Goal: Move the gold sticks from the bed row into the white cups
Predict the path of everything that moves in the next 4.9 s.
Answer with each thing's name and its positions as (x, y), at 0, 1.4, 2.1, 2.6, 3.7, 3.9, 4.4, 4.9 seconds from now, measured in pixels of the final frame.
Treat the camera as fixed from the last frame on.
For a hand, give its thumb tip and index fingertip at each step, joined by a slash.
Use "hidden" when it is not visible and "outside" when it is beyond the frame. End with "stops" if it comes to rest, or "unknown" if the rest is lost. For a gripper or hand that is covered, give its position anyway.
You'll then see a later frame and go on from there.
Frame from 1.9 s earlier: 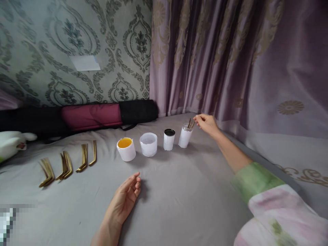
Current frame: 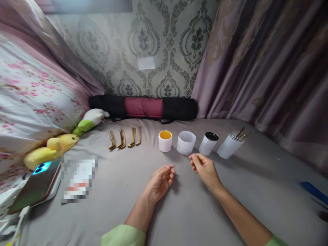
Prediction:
left hand: (171, 167)/(173, 166) (159, 155)/(159, 155) (142, 143)/(142, 143) (140, 141)/(141, 141) (140, 142)/(142, 141) stops
right hand: (194, 156)/(189, 158) (183, 164)/(180, 168) stops

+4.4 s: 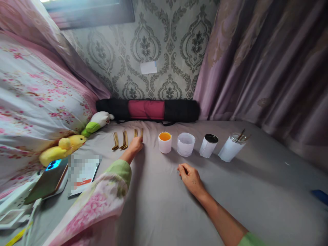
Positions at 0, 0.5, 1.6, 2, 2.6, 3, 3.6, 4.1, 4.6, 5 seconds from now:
gold stick with bent end: (142, 135) (142, 135) (143, 136) (143, 135) (143, 136) (144, 135) (144, 135) (144, 138) (146, 143) (147, 147)
left hand: (140, 144)/(143, 142) (142, 144)/(145, 142) (142, 144)/(144, 144) (142, 143)/(143, 143) (143, 141)/(143, 142) (145, 139)/(144, 139) (146, 141)/(146, 140) (148, 146)/(148, 144) (151, 149)/(152, 147) (154, 154)/(155, 151)

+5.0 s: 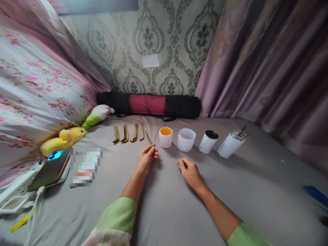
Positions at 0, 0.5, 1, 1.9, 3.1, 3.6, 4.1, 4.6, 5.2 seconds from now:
gold stick with bent end: (150, 139) (152, 141) (156, 138) (174, 144) (189, 154) (186, 162) (188, 161) (192, 159) (194, 158)
left hand: (156, 148)/(156, 145) (158, 154)/(158, 149) (162, 158)/(163, 152) (170, 166)/(173, 160) (174, 171)/(179, 167) (173, 172)/(178, 168) (174, 170)/(177, 167) (175, 167)/(178, 166) (176, 169)/(179, 168)
right hand: (181, 161)/(178, 165) (180, 161)/(178, 165) (180, 162)/(177, 165) (184, 162)/(180, 162) (185, 165)/(182, 160) (185, 163)/(181, 161) (186, 161)/(182, 161) stops

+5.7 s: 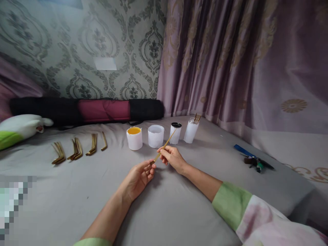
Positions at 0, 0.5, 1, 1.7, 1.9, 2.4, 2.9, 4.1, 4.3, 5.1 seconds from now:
gold stick with bent end: (163, 147) (164, 148) (163, 150) (165, 149) (166, 149) (183, 139) (206, 114) (204, 111) (203, 112) (201, 117)
left hand: (152, 163)/(154, 160) (153, 164)/(154, 162) (153, 164)/(154, 162) (152, 164)/(153, 162) (152, 164)/(154, 161) (148, 163)/(150, 159) (143, 161)/(145, 157) stops
right hand: (161, 150)/(158, 152) (162, 149)/(159, 151) (173, 136)/(169, 138) (179, 132)/(177, 135) (181, 132)/(178, 136) (198, 121)/(195, 124) (224, 96)/(221, 100) (212, 91)/(210, 96) (209, 94)/(207, 99) (204, 104)/(202, 107)

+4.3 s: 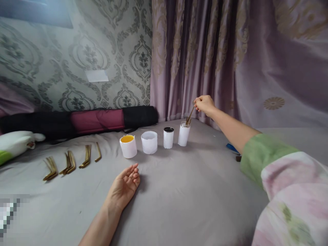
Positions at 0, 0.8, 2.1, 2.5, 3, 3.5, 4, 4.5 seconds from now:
gold stick with bent end: (190, 116) (189, 120) (188, 123) stops
right hand: (195, 99)/(194, 103) (192, 108)/(190, 111) (190, 116)/(188, 117) (190, 118)/(190, 119) (192, 118)/(191, 119) (193, 116)/(191, 118) (195, 112)/(193, 113) (193, 107)/(190, 112)

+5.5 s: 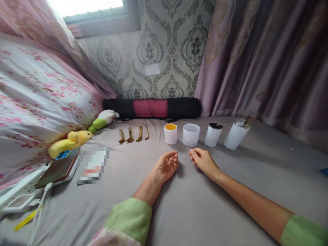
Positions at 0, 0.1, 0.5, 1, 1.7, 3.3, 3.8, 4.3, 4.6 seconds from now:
left hand: (174, 153)/(176, 152) (175, 153)/(177, 152) (175, 151)/(177, 151) (161, 144)/(161, 145) (149, 139)/(149, 138) unknown

